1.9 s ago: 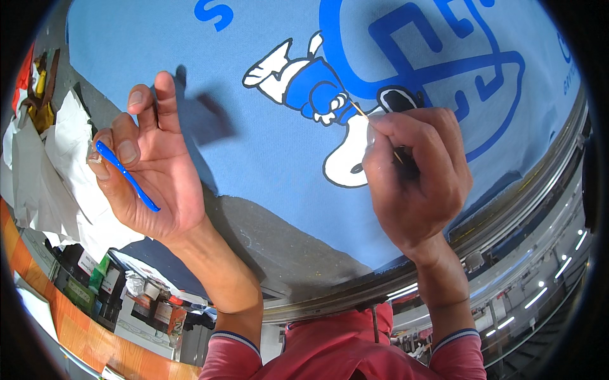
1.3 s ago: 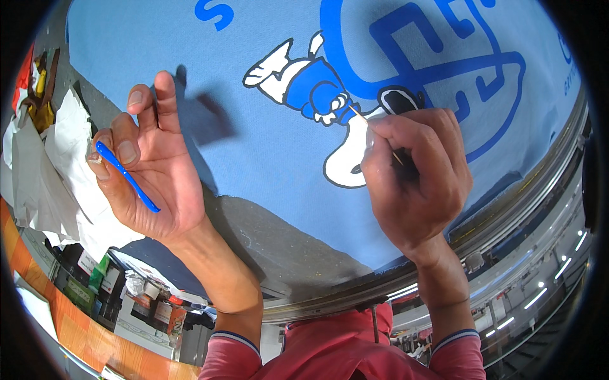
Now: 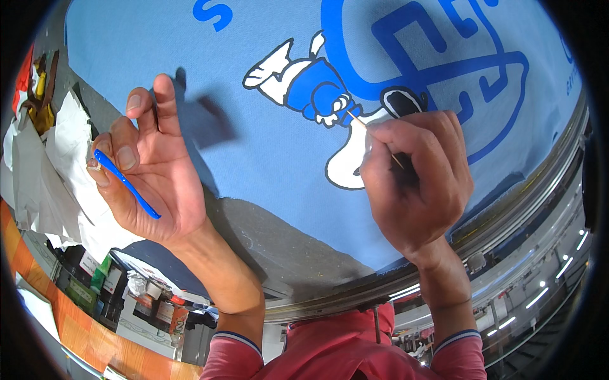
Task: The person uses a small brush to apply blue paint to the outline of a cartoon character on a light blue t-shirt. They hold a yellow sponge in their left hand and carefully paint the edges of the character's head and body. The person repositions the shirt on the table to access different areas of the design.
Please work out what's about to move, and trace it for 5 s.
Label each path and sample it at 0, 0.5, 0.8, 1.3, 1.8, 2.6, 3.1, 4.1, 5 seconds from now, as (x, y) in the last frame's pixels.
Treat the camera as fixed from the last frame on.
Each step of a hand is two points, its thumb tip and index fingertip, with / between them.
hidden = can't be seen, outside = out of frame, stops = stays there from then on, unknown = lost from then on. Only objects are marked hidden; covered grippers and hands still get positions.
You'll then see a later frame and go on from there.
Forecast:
yellow scraper card with blue paint edge: (151, 180) (188, 182) (286, 157) (288, 156) (291, 156) (227, 153) (229, 153) stops
thin wooden toothpick: (367, 127) (379, 122) (351, 160) (346, 157) (348, 157) (366, 134) stops
right hand: (389, 138)/(388, 134) (387, 147)/(395, 137) (372, 168)/(370, 160) (375, 168)/(368, 156) (364, 166)/(365, 159) (386, 147)/(385, 140) (381, 143)/(382, 139) (385, 148)/(384, 137) (387, 143)/(386, 134)

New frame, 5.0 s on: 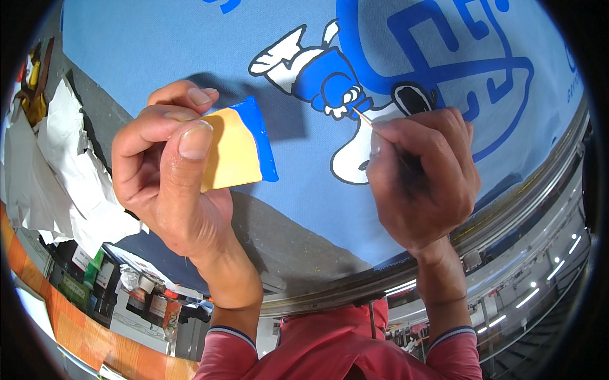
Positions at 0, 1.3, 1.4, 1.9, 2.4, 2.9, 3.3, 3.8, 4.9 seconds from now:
yellow scraper card with blue paint edge: (236, 147) (237, 148) (237, 148) (264, 149) (294, 148) (296, 148) (253, 135) (258, 137) (261, 139)
thin wooden toothpick: (372, 124) (371, 122) (371, 122) (373, 136) (351, 148) (360, 147) (383, 126) (377, 129) (374, 130)
left hand: (185, 139)/(182, 125) (183, 142)/(183, 126) (183, 143)/(183, 126) (235, 136)/(217, 124) (282, 136)/(258, 120) (282, 135)/(259, 119) (214, 124)/(203, 110) (219, 126)/(205, 111) (220, 128)/(207, 115)
right hand: (393, 138)/(393, 129) (394, 136)/(393, 130) (394, 135)/(394, 129) (393, 146)/(396, 140) (381, 155)/(378, 147) (386, 153)/(386, 145) (401, 145)/(404, 135) (396, 141)/(397, 134) (397, 142)/(397, 136)

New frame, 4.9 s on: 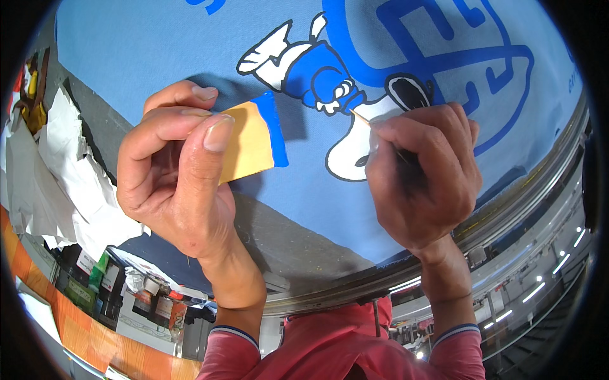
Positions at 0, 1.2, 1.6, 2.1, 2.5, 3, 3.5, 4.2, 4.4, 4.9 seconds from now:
yellow scraper card with blue paint edge: (251, 139) (251, 140) (251, 140) (250, 141) (251, 140) (252, 141) (280, 146) (213, 109) (192, 104) (293, 168)
thin wooden toothpick: (370, 124) (377, 119) (374, 118) (376, 119) (375, 118) (376, 117) (382, 123) (543, 107) hidden (381, 113)
left hand: (210, 129)/(197, 117) (211, 131)/(195, 116) (210, 134)/(195, 118) (209, 133)/(195, 120) (209, 135)/(197, 121) (206, 134)/(196, 122) (264, 128)/(232, 122) (178, 96)/(168, 89) (165, 96)/(157, 89) (271, 156)/(256, 161)
right hand: (395, 137)/(393, 130) (397, 132)/(397, 123) (395, 131)/(396, 123) (395, 133)/(397, 126) (396, 132)/(397, 124) (398, 131)/(398, 121) (401, 139)/(405, 124) (547, 130)/(548, 99) unknown

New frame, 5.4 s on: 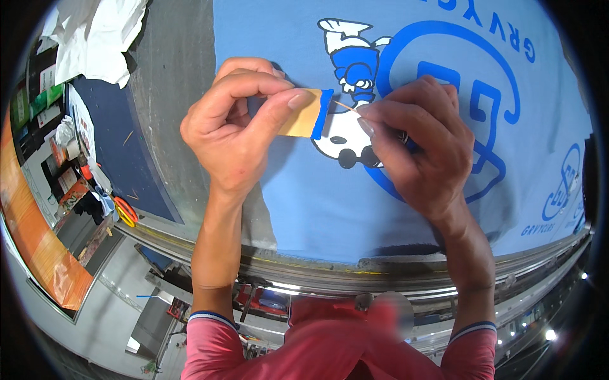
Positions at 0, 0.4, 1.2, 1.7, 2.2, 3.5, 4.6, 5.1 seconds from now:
yellow scraper card with blue paint edge: (305, 114) (305, 114) (293, 111) (293, 114) (293, 118) stops
thin wooden toothpick: (356, 110) (352, 110) (409, 73) (396, 88) (399, 72) (398, 76) (394, 86) (398, 76)
left hand: (297, 94)/(286, 86) (296, 95)/(287, 85) (280, 97)/(269, 88) (280, 98)/(268, 90) (281, 104)/(269, 93) (285, 107)/(269, 98) stops
right hand: (382, 122)/(379, 114) (380, 121)/(374, 113) (435, 86)/(430, 78) (421, 96)/(415, 88) (423, 84)/(421, 70) (422, 86)/(420, 73) (420, 96)/(419, 85) (420, 92)/(420, 78)

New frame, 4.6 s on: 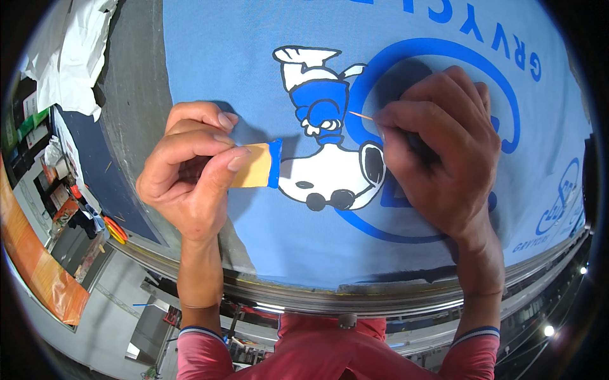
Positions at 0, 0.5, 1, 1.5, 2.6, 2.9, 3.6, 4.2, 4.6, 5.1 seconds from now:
yellow scraper card with blue paint edge: (255, 165) (255, 165) (269, 160) (270, 164) (263, 167) (263, 167) (262, 167) (256, 165) (178, 232) (295, 313)
thin wooden toothpick: (372, 119) (377, 107) (349, 159) (322, 156) (370, 131) (373, 128) (372, 123) (413, 113) (522, 116) (468, 205)
left hand: (245, 152)/(224, 146) (245, 152)/(224, 146) (258, 143)/(239, 133) (265, 147)/(243, 138) (254, 150)/(233, 142) (255, 151)/(232, 144) (254, 153)/(232, 146) (240, 149)/(221, 140) (156, 215)/(151, 208) (279, 301)/(266, 296)
right hand: (402, 129)/(401, 119) (404, 124)/(403, 110) (382, 161)/(376, 151) (358, 164)/(348, 153) (395, 140)/(395, 132) (397, 137)/(398, 130) (398, 134)/(397, 128) (429, 130)/(431, 114) (523, 133)/(522, 121) (470, 217)/(477, 216)

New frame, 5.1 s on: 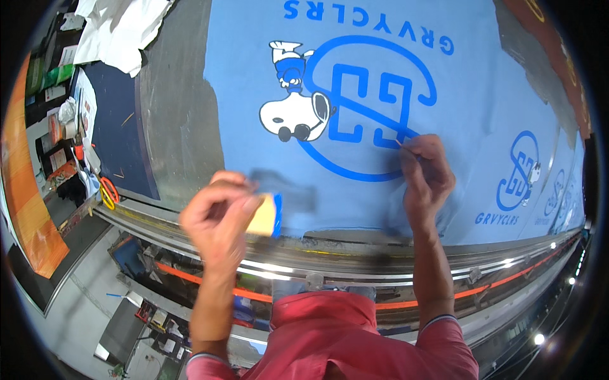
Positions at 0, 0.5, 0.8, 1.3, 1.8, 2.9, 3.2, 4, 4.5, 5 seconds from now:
yellow scraper card with blue paint edge: (264, 215) (301, 174) (303, 175) (303, 175) (304, 176) (304, 180) stops
thin wooden toothpick: (400, 144) (337, 164) (331, 166) (329, 166) (330, 166) (347, 110) stops
left hand: (252, 201)/(243, 194) (293, 165)/(283, 162) (296, 166)/(285, 163) (297, 166)/(287, 163) (297, 167)/(287, 163) (298, 172)/(285, 168) stops
right hand: (405, 156)/(409, 152) (349, 167)/(345, 160) (346, 167)/(341, 162) (343, 166)/(339, 162) (344, 167)/(340, 163) (363, 112)/(358, 109) (362, 111)/(356, 108) (360, 106)/(355, 106) (362, 110)/(357, 109) (362, 111)/(357, 110)

